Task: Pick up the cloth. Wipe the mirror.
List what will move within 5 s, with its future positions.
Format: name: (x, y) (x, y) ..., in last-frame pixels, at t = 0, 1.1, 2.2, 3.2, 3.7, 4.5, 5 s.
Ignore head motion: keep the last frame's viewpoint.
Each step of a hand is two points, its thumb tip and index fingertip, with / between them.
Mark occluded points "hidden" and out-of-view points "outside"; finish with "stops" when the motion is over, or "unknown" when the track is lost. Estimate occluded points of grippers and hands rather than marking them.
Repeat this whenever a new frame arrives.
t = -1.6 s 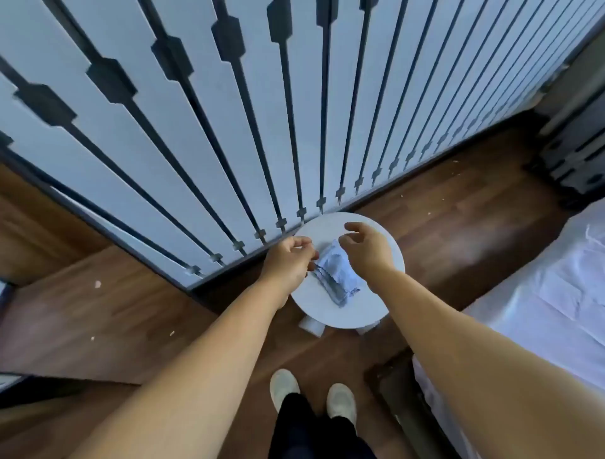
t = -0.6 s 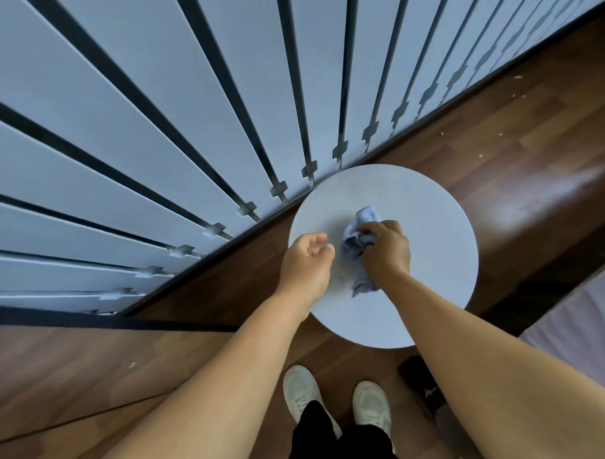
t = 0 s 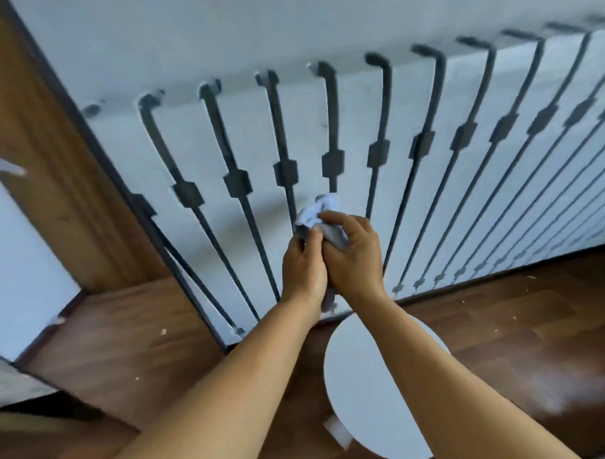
light blue cloth: (320, 225) hidden hidden hidden hidden outside outside

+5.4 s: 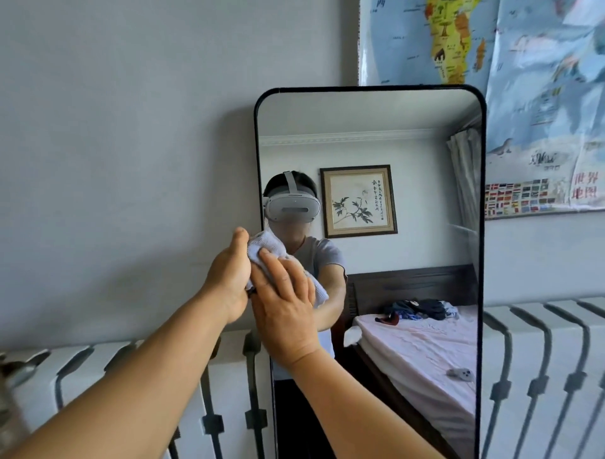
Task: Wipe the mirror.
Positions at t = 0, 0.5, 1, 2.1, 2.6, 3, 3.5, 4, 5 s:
light blue cloth: (276, 260) (384, 264) (458, 286) (414, 310) (440, 318) (294, 348) (458, 344) (362, 362) (458, 406)
left hand: (246, 227)/(275, 248) (254, 255)/(273, 269) (267, 283)/(278, 301) (273, 310)/(276, 318) (268, 331)/(286, 333) (261, 328)/(284, 330) (264, 329)/(280, 322) (257, 368)/(272, 352) (259, 412)/(274, 408)
right hand: (255, 290)/(254, 258) (381, 280)/(387, 253) (464, 294)/(466, 267) (412, 325)/(407, 302) (437, 331)/(439, 308) (294, 378)/(285, 350) (468, 356)/(474, 327) (358, 383)/(360, 359) (464, 417)/(464, 396)

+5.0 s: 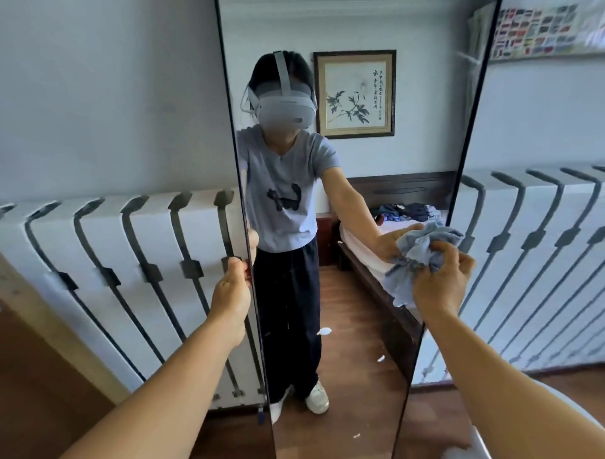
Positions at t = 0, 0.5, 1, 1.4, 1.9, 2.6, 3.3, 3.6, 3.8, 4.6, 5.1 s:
light blue cloth: (421, 254) (317, 261) (307, 267) (416, 278) (376, 294) (285, 320) (372, 321) (277, 342) (275, 344) (273, 360) (401, 354)
left hand: (233, 255)/(251, 258) (235, 270)/(254, 265) (246, 298)/(264, 292) (256, 309)/(268, 312) (263, 324)/(269, 332) (261, 328)/(265, 319) (261, 328)/(267, 321) (261, 327)/(269, 319) (260, 328)/(268, 324) (245, 352)/(264, 356) (265, 361)/(271, 364)
right hand: (424, 261)/(428, 245) (313, 277)/(315, 256) (307, 286)/(305, 266) (416, 286)/(422, 266) (375, 302)/(375, 285) (284, 335)/(278, 314) (369, 327)/(371, 313) (275, 355)/(269, 340) (276, 357)/(269, 341) (273, 376)/(265, 362) (396, 358)/(411, 348)

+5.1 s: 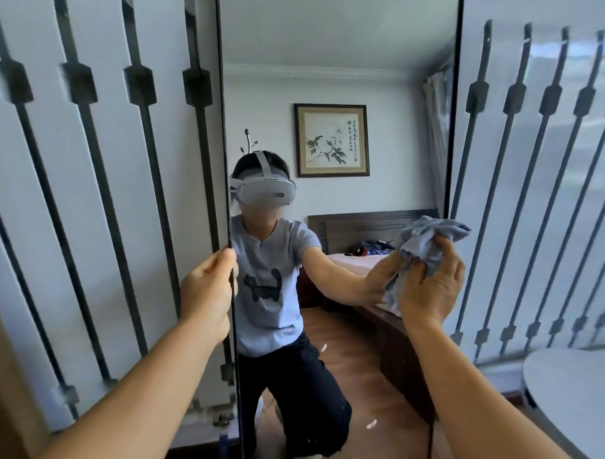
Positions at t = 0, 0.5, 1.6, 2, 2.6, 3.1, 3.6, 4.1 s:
light blue cloth: (423, 248) (343, 267) (426, 298) (362, 315) (255, 338) (407, 330) (368, 355) (256, 381)
left hand: (233, 249)/(243, 264) (234, 253)/(235, 249) (235, 294)/(243, 308) (235, 304)/(245, 316) (224, 307)/(245, 315) (238, 328)/(248, 338) (238, 329)/(248, 343) (233, 327)/(241, 341)
right hand: (419, 256)/(436, 235) (336, 278)/(341, 261) (428, 308)/(434, 290) (354, 327)/(363, 307) (254, 362)/(248, 344) (406, 345)/(412, 325) (365, 377)/(373, 354) (253, 404)/(247, 393)

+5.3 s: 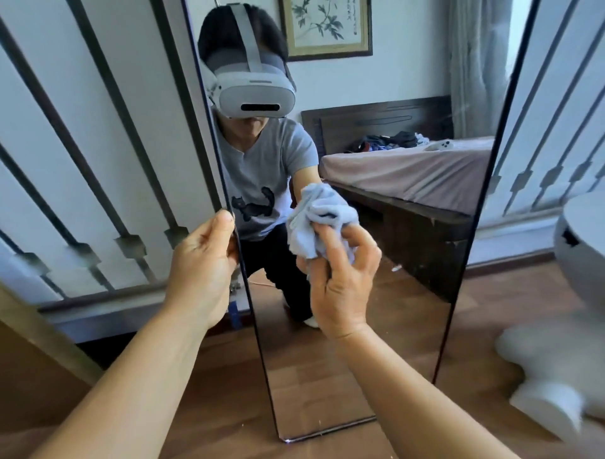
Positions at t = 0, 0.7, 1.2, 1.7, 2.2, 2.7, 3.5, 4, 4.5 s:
light blue cloth: (320, 221) (408, 226) (413, 253) (261, 300) (419, 273) (395, 264) (269, 327) (402, 317) (397, 336)
left hand: (228, 209)/(247, 224) (235, 253)/(242, 240) (243, 285)/(250, 265) (226, 284)/(263, 277) (234, 291)/(260, 295) (241, 295)/(255, 277) (227, 300)/(261, 290) (256, 332)/(261, 320) (256, 336)/(257, 320)
right hand: (320, 246)/(321, 219) (404, 250)/(413, 224) (410, 271)/(415, 247) (263, 325)/(256, 302) (415, 283)/(432, 260) (394, 286)/(398, 259) (261, 360)/(262, 334) (397, 333)/(414, 313) (396, 350)/(405, 336)

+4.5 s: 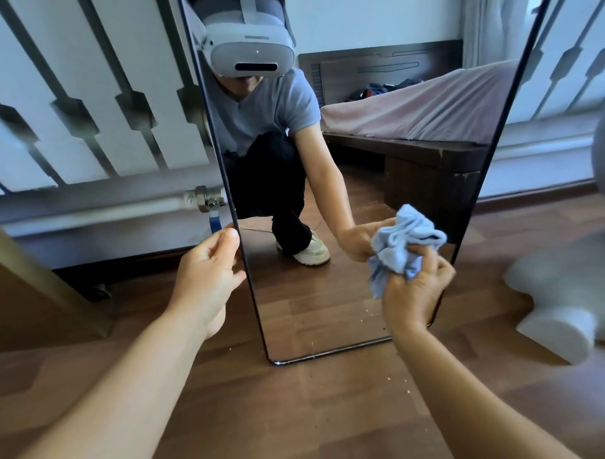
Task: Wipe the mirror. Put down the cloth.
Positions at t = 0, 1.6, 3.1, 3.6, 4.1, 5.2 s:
light blue cloth: (404, 244) (322, 316) (412, 318) (446, 323) (476, 285) outside
left hand: (235, 227)/(239, 217) (247, 268)/(249, 257) (251, 282)/(254, 268) (243, 272)/(259, 264) (320, 222)/(326, 229) outside
right hand: (401, 259)/(413, 245) (320, 336)/(326, 322) (433, 329)/(425, 317) (465, 327)/(456, 311) (482, 284)/(497, 280) outside

